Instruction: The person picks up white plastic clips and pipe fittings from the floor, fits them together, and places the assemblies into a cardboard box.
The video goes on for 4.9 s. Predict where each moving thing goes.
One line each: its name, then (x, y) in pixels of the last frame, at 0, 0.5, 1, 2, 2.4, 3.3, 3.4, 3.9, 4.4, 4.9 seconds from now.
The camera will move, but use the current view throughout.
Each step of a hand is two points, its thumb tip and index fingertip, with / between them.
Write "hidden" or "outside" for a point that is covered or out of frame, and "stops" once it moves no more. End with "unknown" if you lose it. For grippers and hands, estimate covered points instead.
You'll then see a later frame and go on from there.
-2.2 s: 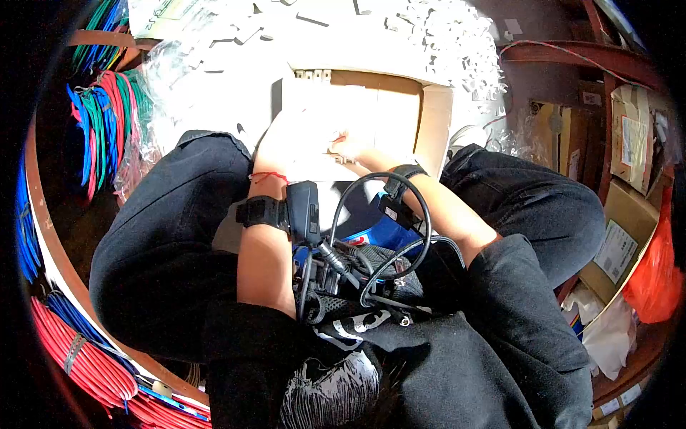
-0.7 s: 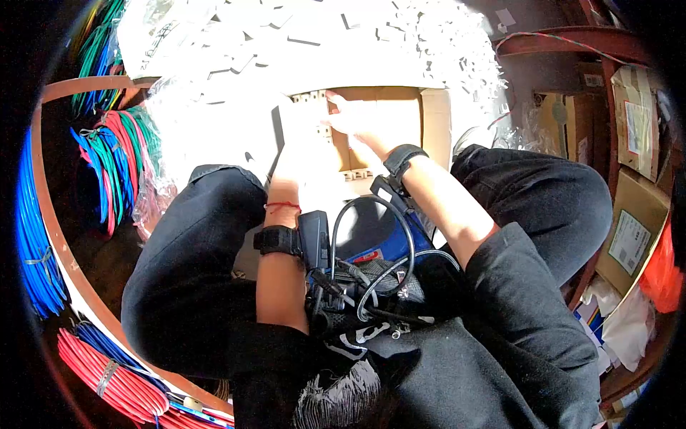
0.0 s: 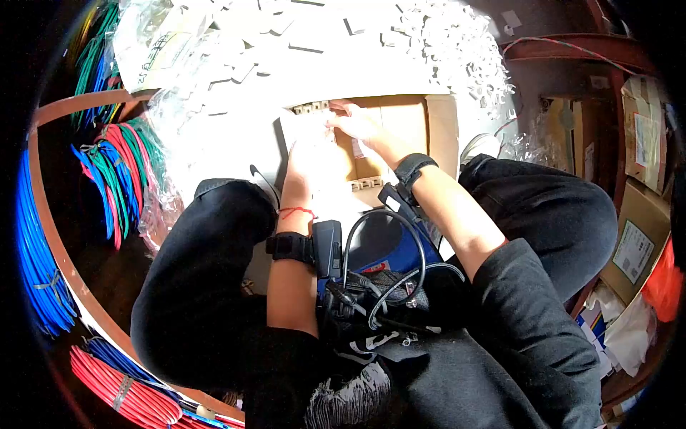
left hand: (313, 131)/(323, 126) (311, 120)/(316, 116) (308, 124)/(317, 120) (315, 124)/(323, 120) (312, 134)/(319, 132) (315, 136)/(320, 130) (314, 136)/(319, 129) (313, 151)/(323, 149) (320, 151)/(323, 146) (316, 161)/(324, 158)
right hand: (324, 124)/(328, 102) (327, 123)/(330, 105) (329, 121)/(329, 104) (331, 123)/(332, 107) (336, 129)/(333, 120) (338, 133)/(333, 127) (339, 131)/(335, 127) (354, 141)/(352, 137) (350, 147)/(347, 143) (355, 148)/(351, 145)

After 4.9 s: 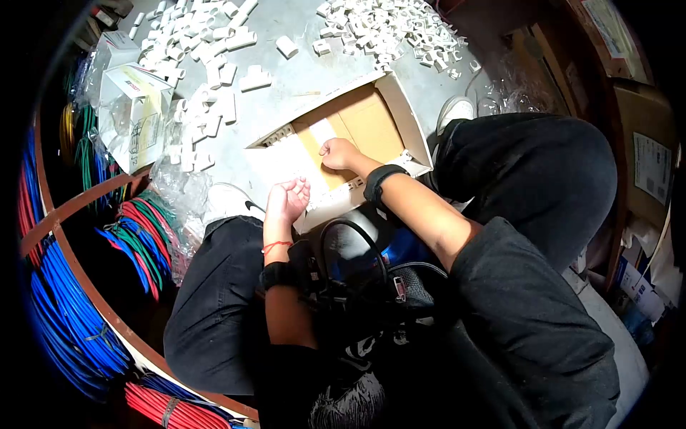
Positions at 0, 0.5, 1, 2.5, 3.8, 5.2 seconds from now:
left hand: (294, 182)/(300, 177) (300, 178)/(302, 173) (296, 185)/(305, 182) (295, 191)/(315, 192) (296, 187)/(305, 182) (296, 185)/(309, 179)
right hand: (327, 158)/(325, 156) (320, 168)/(320, 167) (325, 162)/(322, 159) (323, 164)/(324, 164) (327, 180)/(331, 183) (325, 176)/(327, 178)

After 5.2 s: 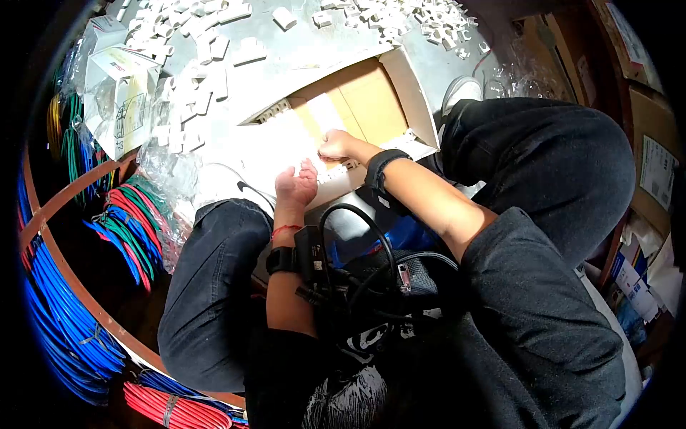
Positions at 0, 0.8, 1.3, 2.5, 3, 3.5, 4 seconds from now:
small handful of white plastic clips: hidden hidden hidden (384, 15) outside outside (270, 205)
left hand: (292, 164)/(306, 158) (283, 159)/(302, 160) (282, 154)/(297, 151) (271, 63)/(273, 58) (283, 61)/(283, 55) (262, 2)/(295, 1) (181, 13)/outside
right hand: (323, 154)/(325, 156) (326, 134)/(331, 135) (340, 131)/(343, 134) (383, 29)/(380, 25) (401, 19)/(400, 8) outside (314, 239)/(228, 169)

